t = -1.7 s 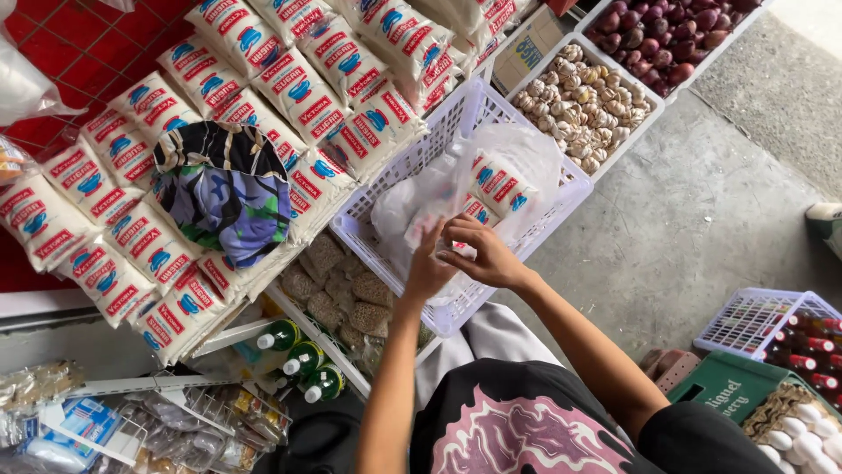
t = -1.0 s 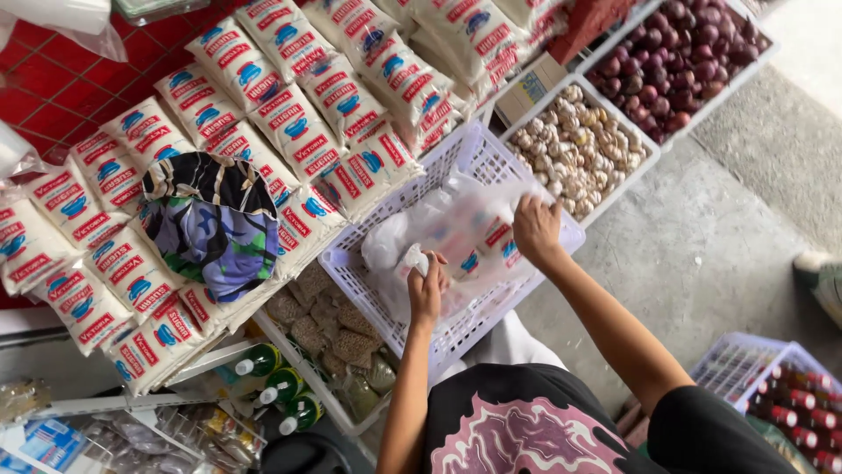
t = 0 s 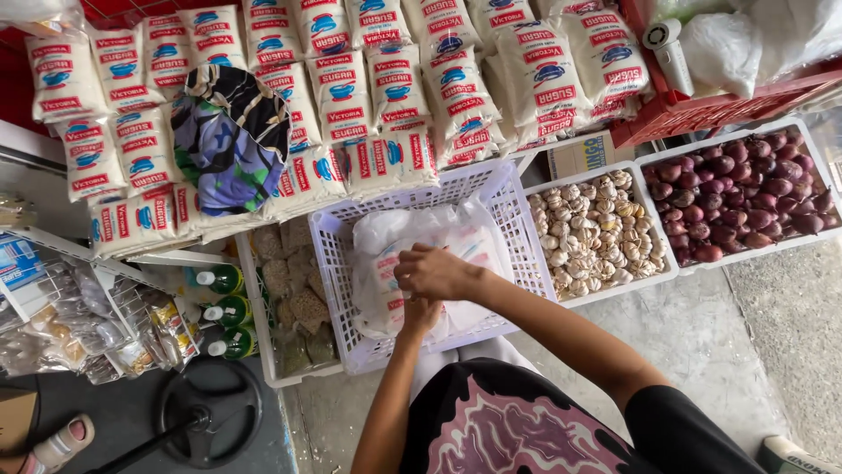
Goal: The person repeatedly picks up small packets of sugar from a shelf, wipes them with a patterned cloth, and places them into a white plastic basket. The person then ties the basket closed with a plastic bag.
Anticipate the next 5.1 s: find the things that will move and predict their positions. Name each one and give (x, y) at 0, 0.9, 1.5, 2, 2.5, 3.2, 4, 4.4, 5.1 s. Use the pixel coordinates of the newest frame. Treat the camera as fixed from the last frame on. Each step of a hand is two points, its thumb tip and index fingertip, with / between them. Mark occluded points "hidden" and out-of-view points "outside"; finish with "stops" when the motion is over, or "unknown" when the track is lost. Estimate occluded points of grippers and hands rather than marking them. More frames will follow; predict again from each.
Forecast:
translucent white plastic bag of sugar packets: (437, 270) (429, 269) (432, 266) (426, 269) (420, 269) (419, 268) (420, 268) (426, 272) (433, 266)
left hand: (448, 288)/(442, 274) (441, 266)/(459, 265) (427, 292)/(439, 285) (429, 297)/(436, 280) (422, 303)/(425, 305) (416, 279)/(422, 292) (429, 280)/(419, 262) (431, 280)/(436, 277) (440, 282)/(444, 284)
right hand: (417, 292)/(414, 288) (438, 296)/(443, 291) (454, 281)/(451, 275) (422, 272)/(418, 269) (438, 238)/(445, 239) (435, 240)/(437, 256) (430, 286)/(430, 278) (428, 278)/(432, 279) (429, 278)/(418, 271)

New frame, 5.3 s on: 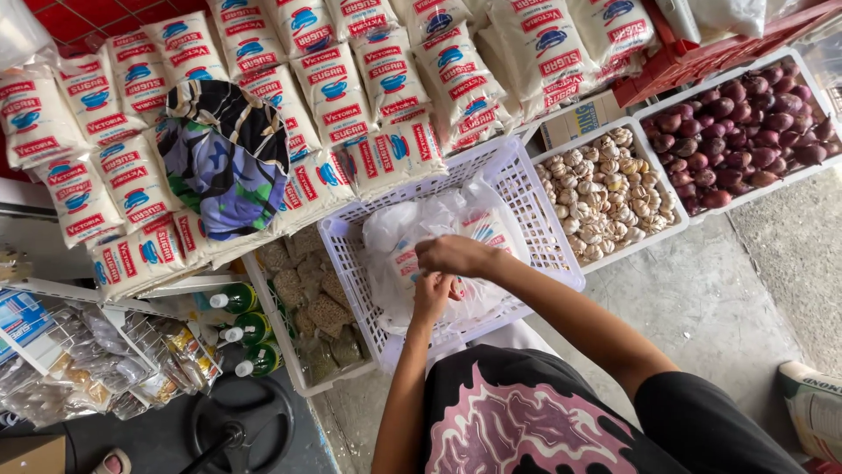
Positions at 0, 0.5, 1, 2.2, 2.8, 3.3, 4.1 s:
left hand: (456, 271)/(458, 277) (446, 262)/(452, 264) (440, 247)/(448, 259) (448, 264)/(444, 248) (442, 271)/(444, 255) (438, 276)/(437, 258) (438, 272)/(437, 259)
right hand: (429, 274)/(430, 270) (453, 256)/(458, 252) (439, 223)/(439, 227) (472, 259)/(474, 263) (449, 273)/(445, 261) (446, 253)/(442, 246) (449, 262)/(442, 257)

